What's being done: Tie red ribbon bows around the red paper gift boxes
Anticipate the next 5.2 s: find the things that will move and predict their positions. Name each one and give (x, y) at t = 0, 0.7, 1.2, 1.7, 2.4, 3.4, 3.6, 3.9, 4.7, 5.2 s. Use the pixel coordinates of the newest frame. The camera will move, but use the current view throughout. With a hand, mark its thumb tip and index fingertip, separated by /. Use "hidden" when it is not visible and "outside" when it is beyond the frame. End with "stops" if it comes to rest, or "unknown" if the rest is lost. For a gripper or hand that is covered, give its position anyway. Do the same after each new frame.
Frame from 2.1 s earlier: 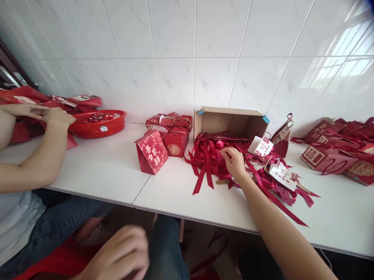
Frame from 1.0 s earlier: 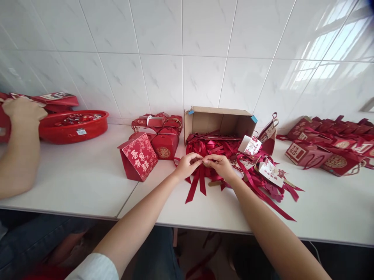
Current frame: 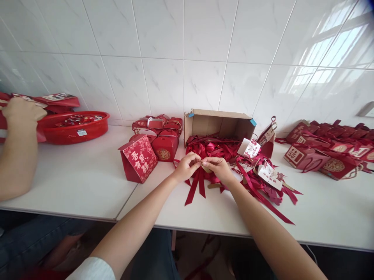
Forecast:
red gift box with gold floral print: (139, 159) (139, 159) (139, 159) (159, 157) (196, 169) (197, 163) (199, 164) (200, 163) (198, 160) (194, 155)
tan handle strip: (206, 167) (207, 167) (205, 166) (205, 166) (205, 154) (207, 157) (208, 159) (205, 154) (206, 154) (216, 153)
left hand: (202, 162)/(200, 165) (183, 149)/(184, 144) (135, 145)/(123, 137) (156, 142)/(153, 134) (196, 156)/(197, 155) (203, 163)/(202, 161) (201, 163)/(201, 162) (198, 158)/(199, 159) (199, 159)/(200, 160) (201, 162)/(201, 164)
right hand: (203, 163)/(202, 166) (204, 161)/(203, 164) (203, 162)/(202, 164) (202, 161)/(201, 163) (204, 159)/(203, 160) (202, 159)/(210, 149) (201, 161)/(208, 151) (206, 154)/(210, 159) (208, 154)/(208, 156) (222, 146)/(219, 145)

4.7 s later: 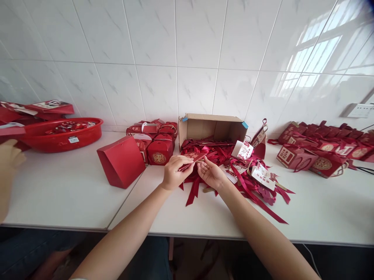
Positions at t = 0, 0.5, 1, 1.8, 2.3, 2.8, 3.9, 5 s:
tan handle strip: (201, 158) (210, 156) (197, 159) (197, 164) (196, 165) (196, 164) (196, 164) hidden
right hand: (203, 158)/(203, 159) (215, 149)/(213, 148) (202, 161)/(196, 158) (204, 164)/(197, 163) (203, 164)/(195, 163) (204, 165)/(197, 164) (202, 164)/(196, 163) (201, 166)/(194, 163)

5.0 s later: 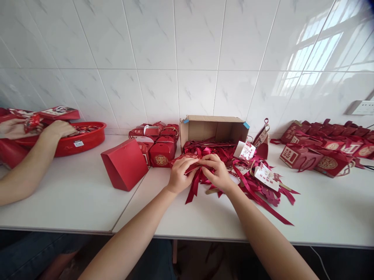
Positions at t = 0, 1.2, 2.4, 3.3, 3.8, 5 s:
red gift box with gold floral print: (193, 162) (193, 162) (193, 161) (199, 162) (203, 148) (281, 154)
tan handle strip: hidden hidden (197, 165) (202, 159) (214, 162) hidden
left hand: (196, 167)/(199, 161) (196, 167)/(200, 161) (196, 167)/(197, 168) (195, 164)/(194, 164) (197, 166)/(189, 150) (174, 156)/(164, 143)
right hand: (204, 167)/(196, 164) (203, 167)/(198, 167) (203, 167)/(198, 167) (214, 157)/(209, 152) (217, 154)/(216, 155) (203, 174)/(198, 171)

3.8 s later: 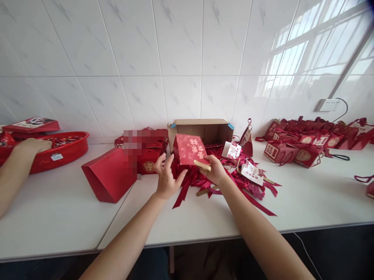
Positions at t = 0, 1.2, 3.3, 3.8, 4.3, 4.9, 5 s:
red gift box with gold floral print: (191, 152) (262, 152) stops
plain red gift box with window: (110, 174) (110, 174) (183, 161) (183, 160) (182, 161) (177, 162) (175, 163)
white printed card: (231, 151) (231, 151) (230, 148) (222, 149) (205, 150) (199, 157) (194, 161)
left hand: (185, 170)/(176, 155) (162, 162)/(151, 150) (178, 166)/(181, 160) (178, 166)/(180, 161) (178, 167)/(180, 161) (177, 167)/(179, 164) (176, 167)/(179, 164)
right hand: (204, 156)/(204, 158) (193, 177)/(188, 175) (230, 152)/(233, 154) (213, 151)/(212, 150) (210, 151)/(205, 149) (203, 158)/(198, 158) (199, 162)/(195, 161)

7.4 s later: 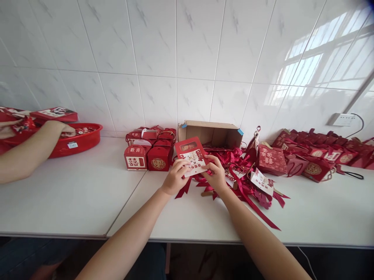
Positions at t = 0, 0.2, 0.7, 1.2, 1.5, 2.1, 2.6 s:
plain red gift box with window: (190, 152) (190, 151) (189, 152) (194, 172) (195, 178) stops
left hand: (188, 171)/(192, 173) (189, 171)/(194, 173) (190, 172)/(195, 173) (189, 165)/(187, 162) (192, 164)/(188, 160) stops
right hand: (203, 169)/(203, 170) (204, 168)/(204, 169) (206, 168)/(203, 170) (202, 165)/(204, 164) (203, 162)/(205, 161) stops

